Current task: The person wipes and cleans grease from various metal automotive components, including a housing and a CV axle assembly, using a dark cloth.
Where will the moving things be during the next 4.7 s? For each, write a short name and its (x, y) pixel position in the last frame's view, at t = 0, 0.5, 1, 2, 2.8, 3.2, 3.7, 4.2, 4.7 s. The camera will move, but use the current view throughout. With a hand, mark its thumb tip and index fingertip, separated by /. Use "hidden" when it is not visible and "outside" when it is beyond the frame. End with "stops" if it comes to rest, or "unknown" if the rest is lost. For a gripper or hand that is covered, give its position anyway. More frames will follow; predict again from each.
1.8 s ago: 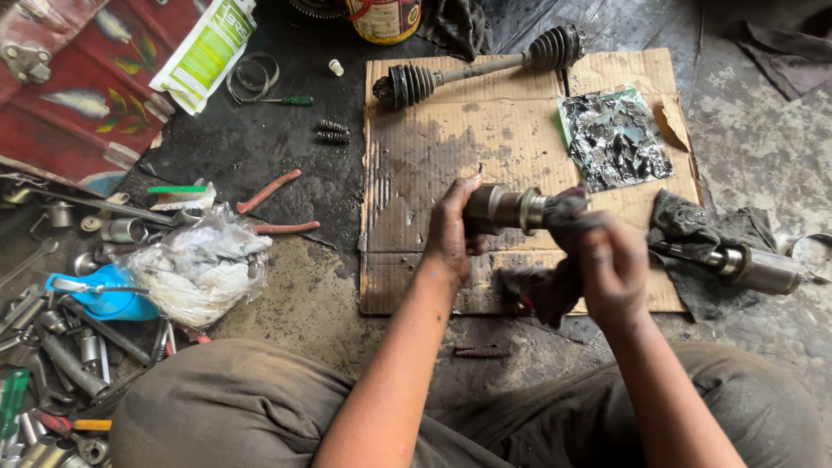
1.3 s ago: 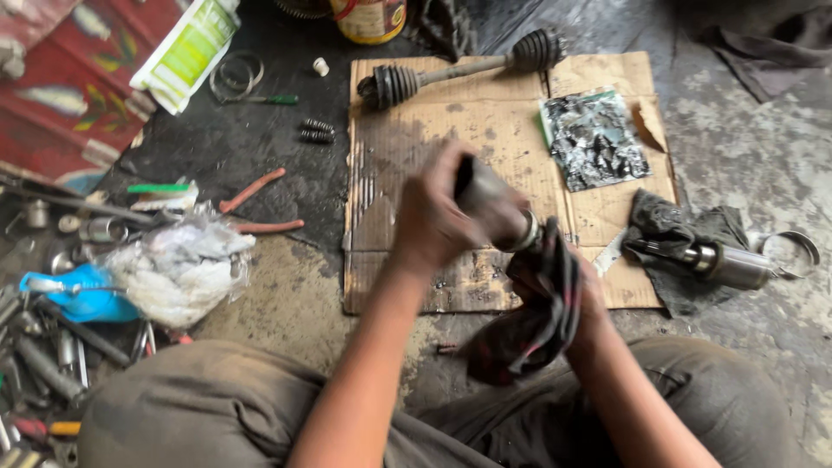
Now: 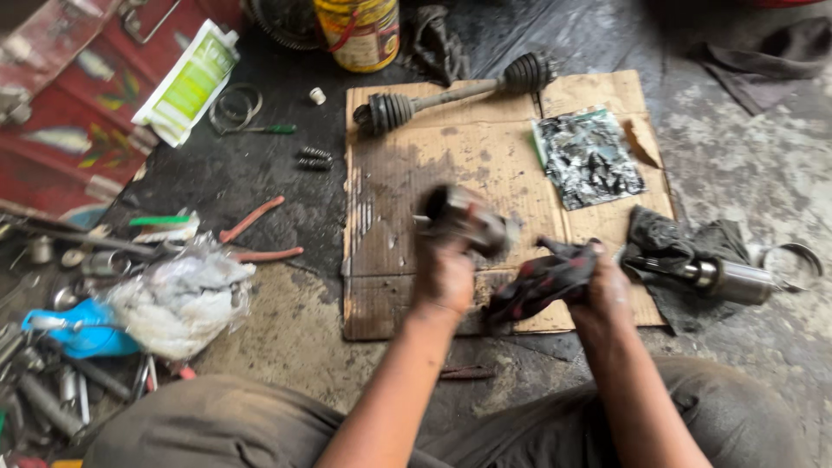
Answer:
steel CV joint housing: (464, 221) (500, 254) (509, 266) (510, 276) (519, 280) (404, 239) (337, 262) (437, 219) hidden
dark cloth with red pattern: (543, 282) (495, 284) (521, 278) (524, 282) (532, 310) (522, 299) (535, 278) (465, 274) (420, 298)
left hand: (486, 210)/(481, 217) (498, 246)/(507, 224) (507, 288)/(510, 250) (508, 287)/(513, 247) (516, 284)/(531, 259) (418, 255)/(391, 221) (328, 276)/(321, 221) (461, 239)/(436, 206) (660, 237)/(686, 167)
right hand: (600, 246)/(580, 247) (517, 269)/(519, 246) (518, 289)/(514, 261) (525, 274)/(527, 247) (517, 273)/(511, 268) (525, 282)/(525, 260) (538, 269)/(541, 252) (469, 292)/(476, 263) (428, 317)/(437, 290)

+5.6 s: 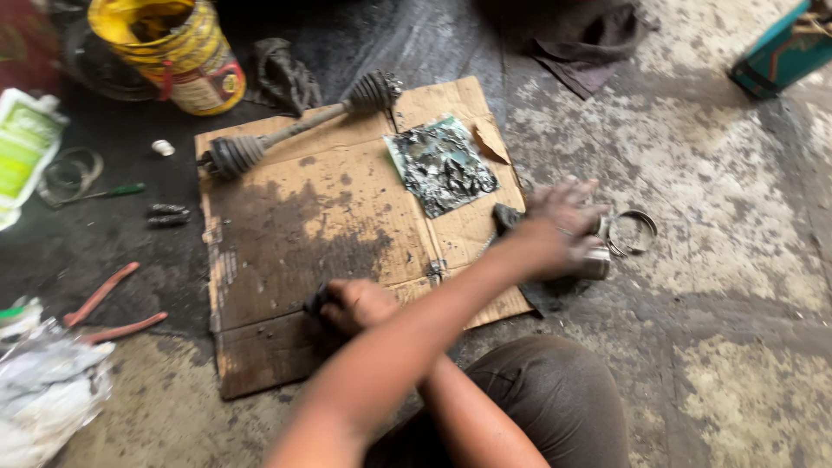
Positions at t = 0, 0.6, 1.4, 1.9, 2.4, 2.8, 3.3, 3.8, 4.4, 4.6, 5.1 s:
steel CV joint housing: hidden (553, 141) (564, 198) (562, 222) (545, 229) stops
dark cloth with red pattern: (321, 309) (344, 325) (343, 328) (340, 331) (339, 335) (340, 333) (333, 335) (326, 335) (341, 293) (360, 238) (364, 366)
left hand: (594, 245)/(605, 204) (348, 303)/(346, 279) (341, 294)/(341, 275) (342, 297)/(343, 278) (342, 298)/(343, 279) (342, 301)/(342, 281) (342, 298)/(339, 277) (338, 304)/(335, 281) (348, 237)/(357, 241) (345, 219)/(346, 232) (345, 143)/(336, 144)
right hand: (331, 310)/(335, 299) (494, 177)/(479, 167) (580, 202)/(557, 184) (587, 225)/(561, 202) (574, 207)/(571, 199) (606, 176)/(597, 166) (376, 303)/(376, 279) (399, 282)/(406, 248) (344, 301)/(340, 248) (388, 239)/(384, 216) (361, 254)/(357, 227)

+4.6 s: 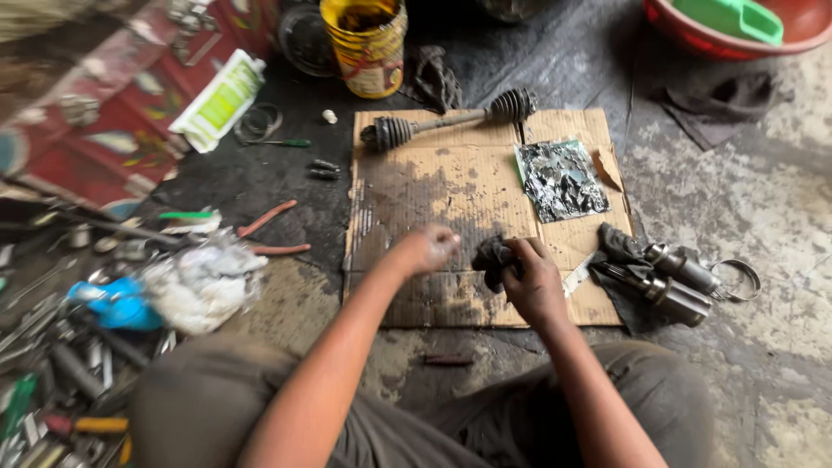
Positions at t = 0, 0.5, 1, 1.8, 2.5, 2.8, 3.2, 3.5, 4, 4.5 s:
dark cloth with red pattern: (493, 261) (475, 383) stops
CV axle with black rubber boots: (450, 121) (450, 121) (426, 171) (441, 279) (444, 270) (456, 266) (460, 268) (451, 267) (457, 270) (464, 266)
left hand: (462, 238)/(456, 250) (466, 167)/(455, 165) (432, 179)/(422, 163) (440, 260)/(442, 274) (457, 270)/(452, 262) (465, 258)/(463, 247) (472, 251)/(473, 262) (462, 256)/(461, 259) (462, 275)/(463, 262) (459, 273)/(466, 265)
right hand: (508, 266)/(507, 243) (489, 276)/(484, 250) (447, 333)/(444, 329) (463, 257)/(454, 265) (468, 258)/(470, 264) (476, 257)/(482, 266) (486, 246)/(489, 254) (473, 253)/(472, 262) (479, 252)/(481, 260) (488, 255)/(488, 262)

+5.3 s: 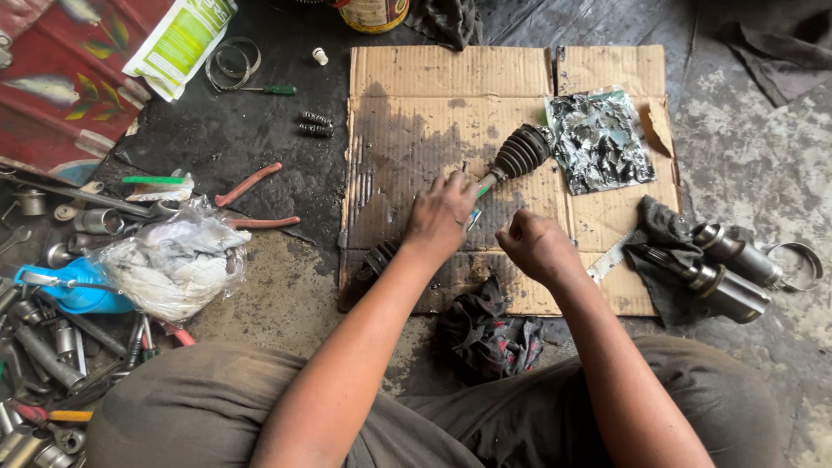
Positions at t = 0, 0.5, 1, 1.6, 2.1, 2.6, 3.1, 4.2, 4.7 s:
left hand: (462, 211)/(474, 183) (458, 199)/(461, 186) (453, 188)/(455, 183) (451, 199)/(450, 192) (453, 195)/(460, 187) (449, 195)/(451, 197) (443, 197)/(437, 201) (419, 175)/(423, 161) (488, 200)/(481, 207)
right hand: (501, 236)/(519, 238) (496, 230)/(508, 236) (496, 229)/(510, 239) (495, 229)/(505, 237) (493, 228)/(499, 234) (500, 218)/(497, 233) (502, 216)/(501, 228) (496, 219)/(498, 229) (497, 208)/(496, 205)

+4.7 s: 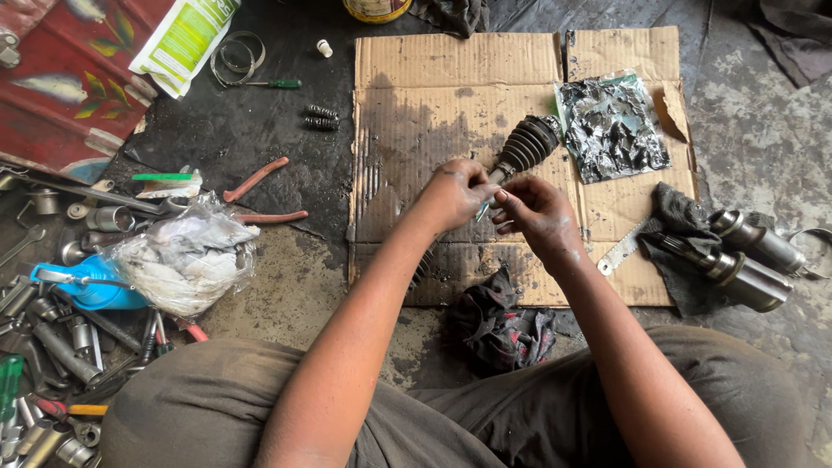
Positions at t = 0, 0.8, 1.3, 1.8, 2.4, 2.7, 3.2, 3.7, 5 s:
CV axle with black rubber boots: (471, 204) (468, 207) (461, 203) (454, 191) (455, 200) (452, 200) (464, 205) stops
left hand: (492, 188)/(485, 196) (465, 205)/(464, 209) (454, 222)/(452, 204) (443, 210)/(440, 183) (455, 213)/(443, 193) (449, 201)/(436, 190) (439, 189)/(437, 192) (458, 182)/(447, 188) (448, 211)/(455, 203)
right hand: (501, 196)/(500, 193) (517, 206)/(527, 209) (511, 210)/(515, 215) (515, 205)/(517, 212) (517, 207)/(515, 218) stops

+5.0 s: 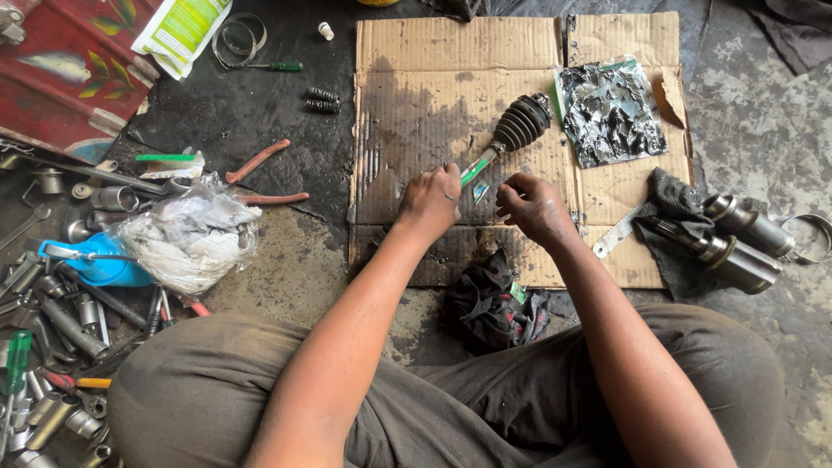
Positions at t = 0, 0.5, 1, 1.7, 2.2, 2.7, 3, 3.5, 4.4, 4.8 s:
CV axle with black rubber boots: (458, 185) (461, 191) (477, 197) (479, 203) (479, 204) (481, 202) (486, 207) (459, 173) (512, 227) (515, 224)
left hand: (440, 192)/(447, 184) (447, 177)/(439, 185) (456, 188)/(452, 203) (462, 169)/(453, 199) (454, 220)/(462, 210) (462, 204)/(458, 193) (467, 209)/(462, 201) (443, 180)/(437, 180) (417, 133)/(422, 140) (418, 145)/(416, 87)
right hand: (503, 187)/(501, 197) (505, 186)/(503, 194) (504, 187)/(502, 194) (482, 213)/(475, 200) (494, 211)/(476, 193) (485, 225)/(475, 193) (495, 233)/(480, 202) (500, 209)/(506, 207) (499, 201)/(502, 198) (495, 197)/(500, 201)

